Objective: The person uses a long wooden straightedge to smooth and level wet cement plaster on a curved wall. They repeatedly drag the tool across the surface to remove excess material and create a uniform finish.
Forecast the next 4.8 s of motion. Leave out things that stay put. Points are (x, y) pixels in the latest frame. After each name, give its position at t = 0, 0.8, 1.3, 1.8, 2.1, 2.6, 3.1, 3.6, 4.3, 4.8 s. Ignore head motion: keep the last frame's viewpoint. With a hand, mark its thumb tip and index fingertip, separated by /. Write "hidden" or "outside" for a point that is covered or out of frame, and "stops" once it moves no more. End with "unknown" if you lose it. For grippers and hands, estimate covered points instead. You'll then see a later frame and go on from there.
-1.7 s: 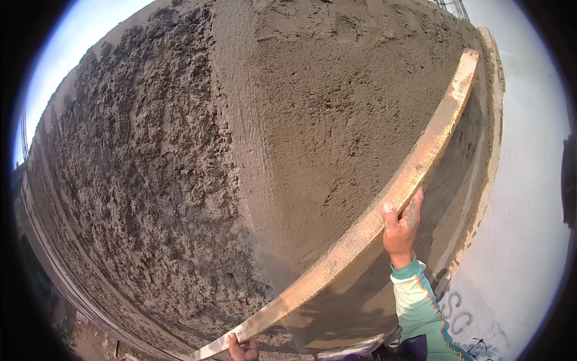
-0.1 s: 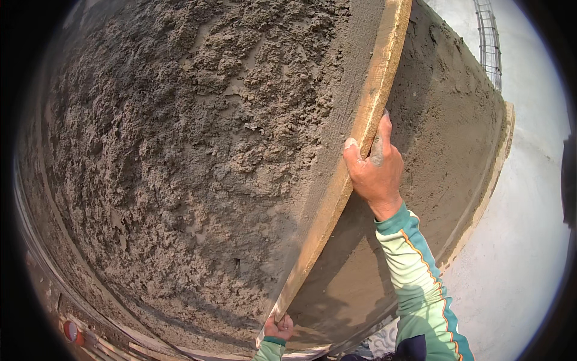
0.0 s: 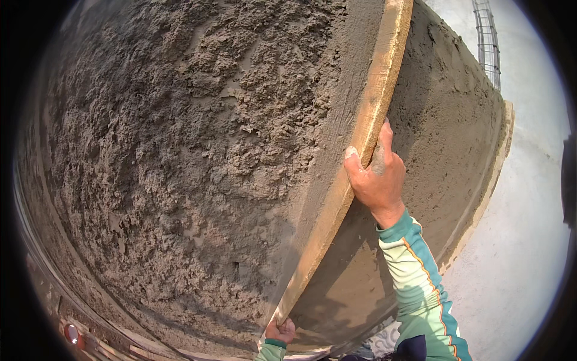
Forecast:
long wooden straightedge: (335, 204) (322, 209) (347, 218) (375, 215) (355, 188) (349, 201) (365, 192) (395, 189) (388, 198) (387, 209)
left hand: (275, 316)/(280, 313) (261, 316)/(269, 312) (276, 311)/(281, 308) (279, 314)/(284, 310) (265, 316)/(272, 312) (266, 318)/(273, 315) (273, 316)/(282, 315) (283, 313)/(293, 312) (275, 313)/(285, 310) (272, 313)/(281, 311)
right hand: (360, 136)/(387, 106) (349, 153)/(379, 123) unknown

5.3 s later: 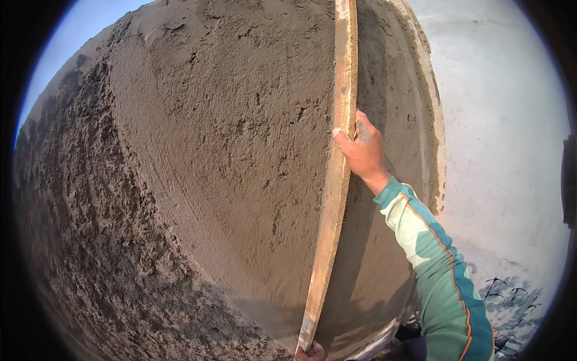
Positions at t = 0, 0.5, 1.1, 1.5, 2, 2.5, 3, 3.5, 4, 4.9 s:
long wooden straightedge: (335, 194) (366, 176) (378, 167) (377, 205) (364, 255) (320, 181) (340, 237) (301, 179) (140, 112) (92, 109)
left hand: (302, 334)/(311, 327) (309, 332)/(317, 325) (319, 322)/(329, 315) (305, 342)/(313, 337) (287, 359)/(294, 355) (282, 333)/(290, 326) outside/(274, 358) (194, 351)/(180, 348) (75, 261)/(60, 250) (39, 223)/(30, 212)
right hand: (342, 123)/(353, 104) (376, 100)/(379, 94) (392, 70)/(396, 71) (397, 130)/(400, 127) (385, 211)/(389, 203) (339, 28)/(344, 32) (359, 173)/(365, 164) (353, 89)/(366, 96) outside outside

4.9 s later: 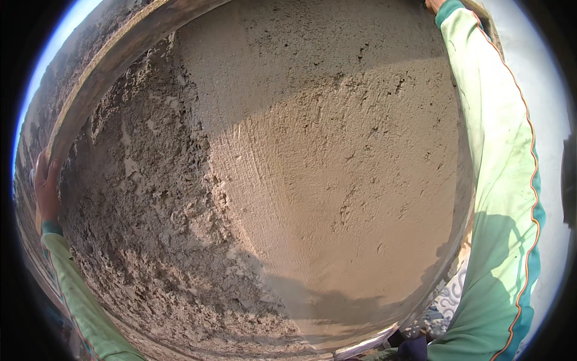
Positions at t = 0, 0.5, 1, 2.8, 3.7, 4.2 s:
long wooden straightedge: (140, 32) (237, 24) (307, 88) (289, 90) outside outside
right hand: outside outside/(423, 7) (435, 51)/(433, 65) (427, 35)/(425, 50) outside outside

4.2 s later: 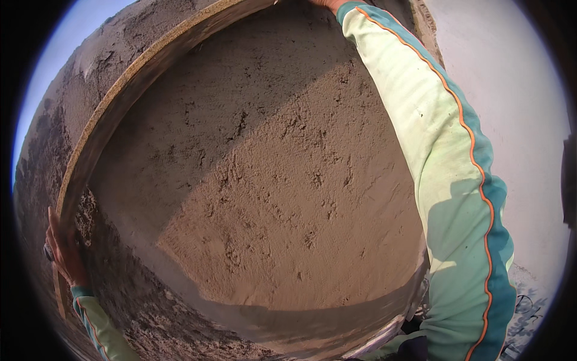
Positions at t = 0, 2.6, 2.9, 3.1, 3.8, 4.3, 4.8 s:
long wooden straightedge: (158, 56) (75, 77) (118, 78) (166, 94) (322, 241) (209, 35) (220, 61)
left hand: (65, 228)/(51, 207) (50, 122)/(33, 119) (55, 172)/(39, 160) (58, 216)/(44, 205) (171, 318)/(158, 314) (99, 209)/(79, 204) (95, 226)/(77, 217)
right hand: outside outside (290, 19)/outside (317, 81)/(345, 55) (370, 204)/(383, 191) (315, 4)/outside (324, 31)/(341, 6)

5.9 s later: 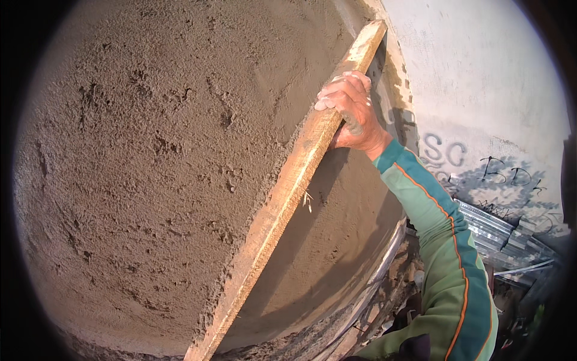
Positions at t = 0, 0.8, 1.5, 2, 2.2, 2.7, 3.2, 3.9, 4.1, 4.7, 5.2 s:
long wooden straightedge: (275, 212) (63, 104) (314, 235) (296, 301) (281, 318) (280, 322) (280, 327) (289, 327) (312, 294) (321, 280) (332, 268)
left hand: outside (103, 352)/(91, 354) (228, 356)/(221, 360) (276, 348)/(245, 352) (261, 350)/outside (244, 350)/(249, 351) (249, 357)/outside (258, 358)/(261, 355) outside outside/(267, 359) (270, 353)/(278, 354)
right hand: (318, 139)/(329, 107) outside (339, 154)/(349, 137) (365, 187)/(359, 168) (372, 159)/(369, 152) (369, 138)/(365, 139) (356, 173)/(356, 175) (348, 194)/(345, 197) (331, 232)/(346, 223) (341, 217)/(366, 210) (359, 194)/(370, 196)

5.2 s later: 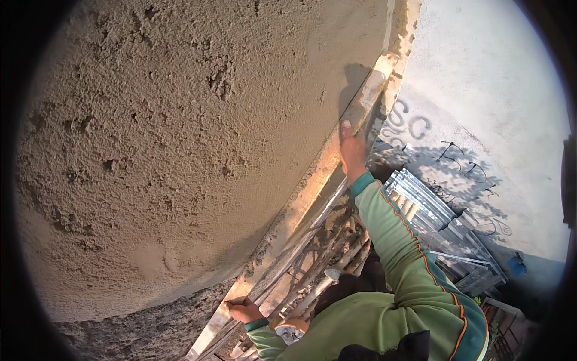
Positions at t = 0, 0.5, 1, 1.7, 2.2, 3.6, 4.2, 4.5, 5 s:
long wooden straightedge: (302, 200) (305, 199) (305, 194) (307, 185) (296, 189) (304, 175) (272, 167) (268, 156) (282, 164)
left hand: (226, 301)/(234, 302) (238, 290)/(243, 288) (231, 298)/(234, 295) (232, 297)/(235, 292) (225, 302)/(230, 298) (232, 292)/(235, 286) (221, 306)/(223, 300) (219, 306)/(221, 299) (222, 296)/(226, 291)
right hand: (345, 123)/(351, 130) (357, 112)/(360, 120) (348, 120)/(359, 126) (348, 94)/(365, 100) (343, 100)/(357, 103) (360, 63)/(359, 66) (297, 86)/(320, 60) (324, 36)/(350, 37) (340, 15)/(364, 18)

